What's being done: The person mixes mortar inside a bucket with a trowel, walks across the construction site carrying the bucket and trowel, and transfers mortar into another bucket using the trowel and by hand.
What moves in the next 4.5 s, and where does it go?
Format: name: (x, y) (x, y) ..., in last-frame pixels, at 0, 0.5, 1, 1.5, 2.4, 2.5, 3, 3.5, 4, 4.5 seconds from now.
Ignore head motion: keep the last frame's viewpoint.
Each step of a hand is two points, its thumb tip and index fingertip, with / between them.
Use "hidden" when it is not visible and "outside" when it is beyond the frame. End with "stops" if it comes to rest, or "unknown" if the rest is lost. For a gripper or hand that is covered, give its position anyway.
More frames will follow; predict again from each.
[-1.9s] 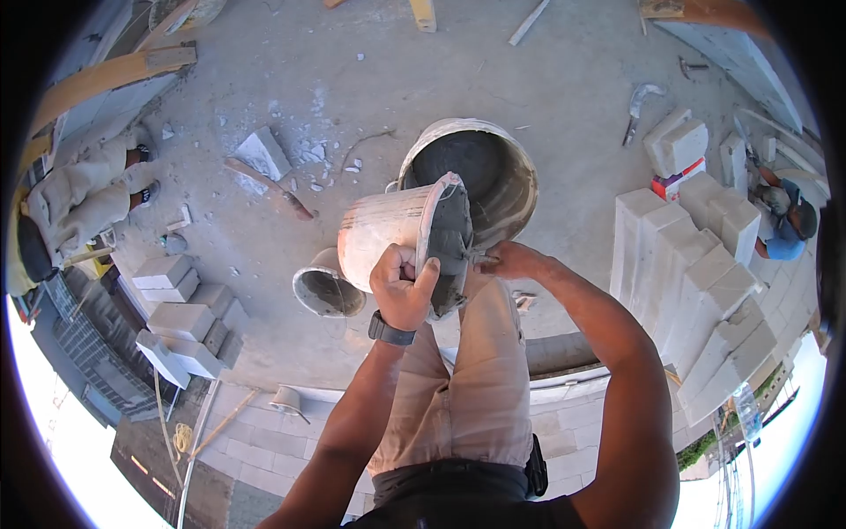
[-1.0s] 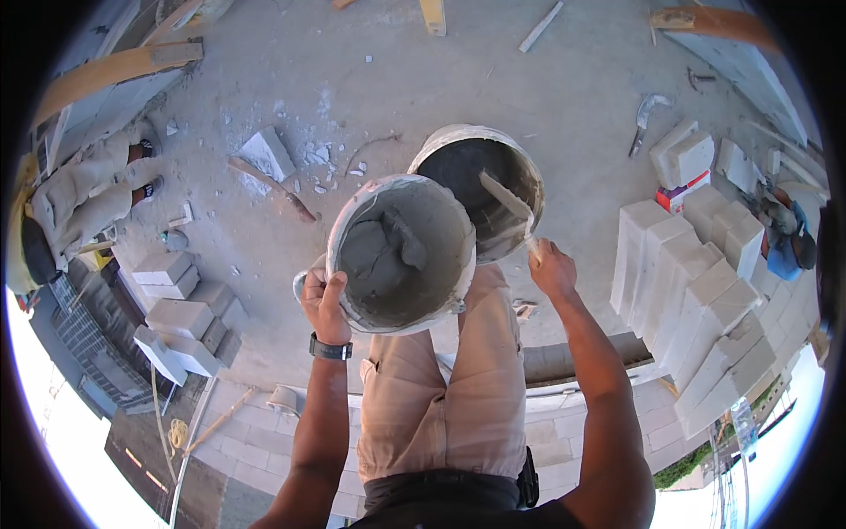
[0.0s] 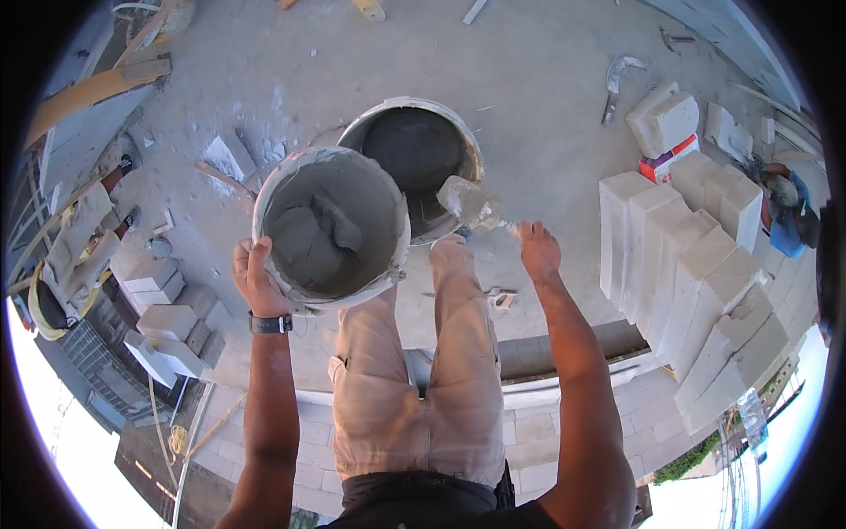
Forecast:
small pinkish-white mortar bucket: (330, 227) (338, 231) (322, 247) (307, 265) (314, 227) (319, 227) (329, 235) (323, 234) stops
mortar-covered trowel: (485, 213) (519, 222) (501, 229) (377, 222) (323, 217) (323, 242) (351, 194) (354, 190) (364, 204) (353, 214)
left hand: (262, 242)/(261, 254) (276, 242)/(276, 254) (266, 275)/(261, 277) (272, 309)/(254, 307) (285, 261)/(287, 244) (284, 260)/(286, 244) (271, 257)/(276, 247) (275, 256)/(279, 248) stops
right hand: (528, 239)/(526, 230) (515, 271)/(523, 258) (505, 283)/(517, 274) (413, 292)/(415, 258) (332, 268)/(343, 251) (342, 289)/(347, 270) (369, 249)/(372, 229) (377, 245)/(380, 218) (386, 276)/(388, 242) (377, 272)/(378, 242)

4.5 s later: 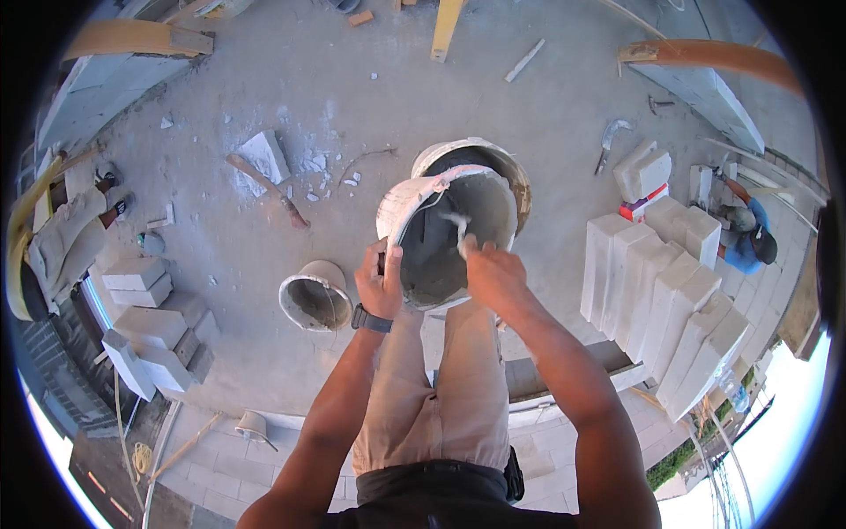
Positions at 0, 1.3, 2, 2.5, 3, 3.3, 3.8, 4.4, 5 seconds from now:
small pinkish-white mortar bucket: (440, 234) (445, 232) (450, 233) (442, 226) (436, 220) (444, 219) (437, 221) (425, 223) (422, 224)
mortar-covered trowel: (459, 224) (445, 213) (467, 286) (521, 220) (506, 214) (473, 196) (462, 242) (511, 221) (425, 222)
left hand: (397, 249)/(392, 242) (437, 274)/(428, 258) (462, 277)/(451, 264) (419, 247)/(400, 238) (397, 229)/(382, 221) (436, 237)/(421, 224) (446, 237)/(432, 222) (386, 230)/(375, 215) (397, 255)/(387, 208)
right hand: (478, 271)/(476, 248) (461, 246)/(456, 222) (484, 300)/(475, 308) (531, 267)/(528, 252) (523, 259)/(526, 235) (499, 223)/(495, 197) (488, 249)/(482, 240) (523, 264)/(528, 245) (453, 252)/(445, 239)

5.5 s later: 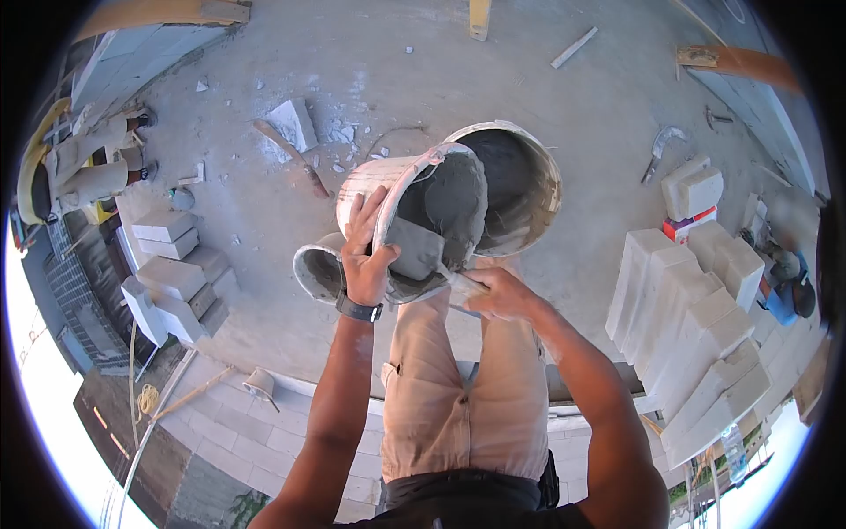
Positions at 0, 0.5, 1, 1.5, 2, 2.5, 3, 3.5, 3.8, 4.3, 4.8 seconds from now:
small pinkish-white mortar bucket: (411, 213) (402, 212) (426, 224) (450, 206) (454, 208) (463, 212) (461, 213) (462, 213) (466, 210) stops
mortar-covered trowel: (434, 262) (542, 219) (468, 209) (421, 205) (454, 199) (475, 222) (452, 243) (455, 218) (473, 201) (494, 205) (493, 220)
left hand: (392, 254)/(390, 203) (337, 230)/(344, 191) (372, 273)/(365, 217) (375, 247)/(379, 199) (388, 240)/(382, 208) (409, 238)/(394, 205) (412, 240)/(401, 207) (413, 240)/(403, 209) (425, 242)/(414, 207) (431, 240)/(418, 215) (423, 238)/(407, 221)
right hand: (471, 310)/(460, 289) (544, 275)/(553, 255) (489, 263)/(491, 228) (432, 273)/(436, 242) (478, 278)/(489, 236) (496, 290)/(496, 261) (486, 295)/(478, 264) (488, 275)/(477, 240) (502, 268)/(493, 228) (513, 289)/(512, 244) (508, 277)/(516, 247)

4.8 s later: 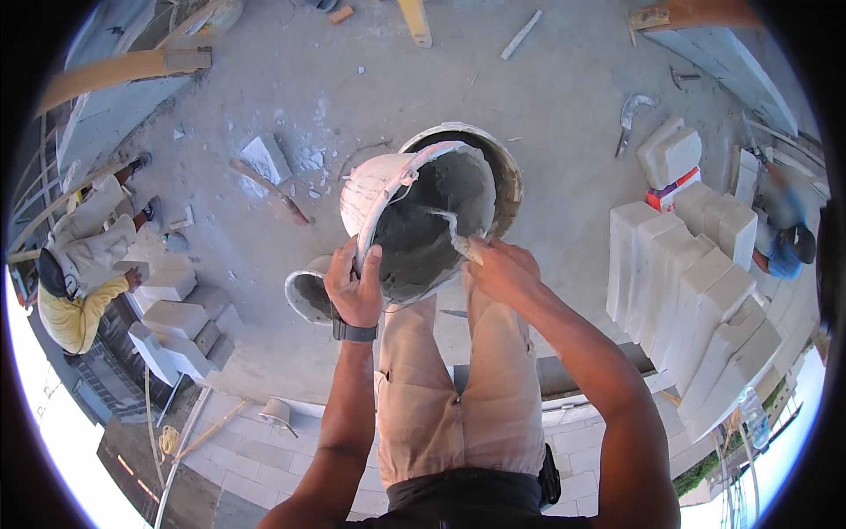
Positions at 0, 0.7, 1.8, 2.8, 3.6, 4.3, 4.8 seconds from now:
small pinkish-white mortar bucket: (416, 218) (388, 203) (375, 201) (381, 190) (333, 214) (327, 217) (353, 208)
mortar-covered trowel: (449, 221) (424, 248) (504, 211) (523, 222) (493, 225) (469, 228) (504, 201)
left hand: (376, 250)/(359, 236) (408, 250)/(400, 231) (339, 211)/(326, 203) (341, 190)/(333, 185) (341, 224)/(333, 214) (305, 234)/(304, 225) (316, 231)/(313, 223)
right hand: (473, 274)/(478, 243) (424, 256)/(430, 245) (516, 263)/(523, 243) (528, 275)/(538, 261) (521, 194)/(526, 177) (468, 242)/(479, 229) (526, 247)/(529, 232)

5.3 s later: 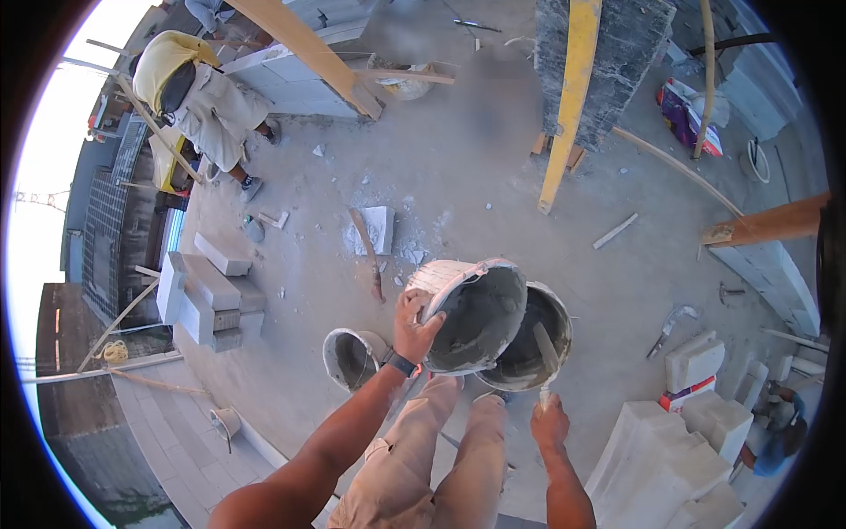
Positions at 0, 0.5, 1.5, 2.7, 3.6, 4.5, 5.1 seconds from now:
mortar-covered trowel: (549, 360) (529, 299) (474, 349) (502, 318) (508, 373) (457, 309) (458, 306)
left hand: (440, 317)/(430, 298) (444, 323)/(452, 288) (443, 307)/(445, 284) (450, 318)/(460, 288) (402, 302)/(409, 279) (422, 312)/(432, 284) (420, 315)/(430, 287)
right hand: (537, 407)/(551, 400) (538, 336)/(551, 320) (482, 390)/(479, 388) (510, 359)/(514, 339) (501, 423)/(510, 404) (455, 349)/(465, 330) (463, 350)/(470, 332)

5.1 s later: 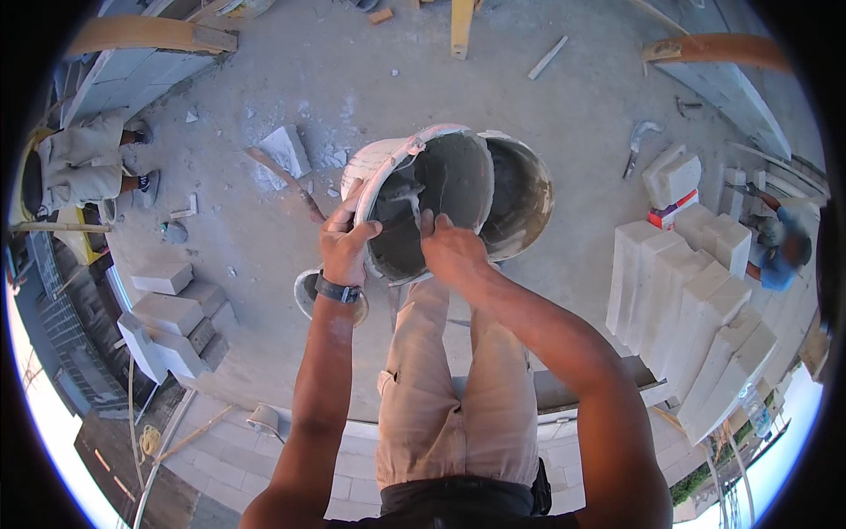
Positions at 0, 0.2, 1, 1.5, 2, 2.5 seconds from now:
small pinkish-white mortar bucket: (418, 201) (420, 198) (429, 198) (439, 195) (449, 201) (399, 212)
mortar-covered trowel: (411, 194) (425, 220) (437, 208) (445, 219) (441, 239) (528, 218)
left hand: (373, 229)/(369, 190) (373, 226)/(369, 188) (395, 233)/(395, 193) (429, 234)/(433, 195) (416, 244)/(404, 206) (350, 245)/(338, 218)
right hand: (440, 242)/(438, 218) (457, 261)/(451, 241) (464, 244)/(459, 217) (459, 255)/(463, 234) (469, 280)/(446, 275) (531, 270)/(544, 253)

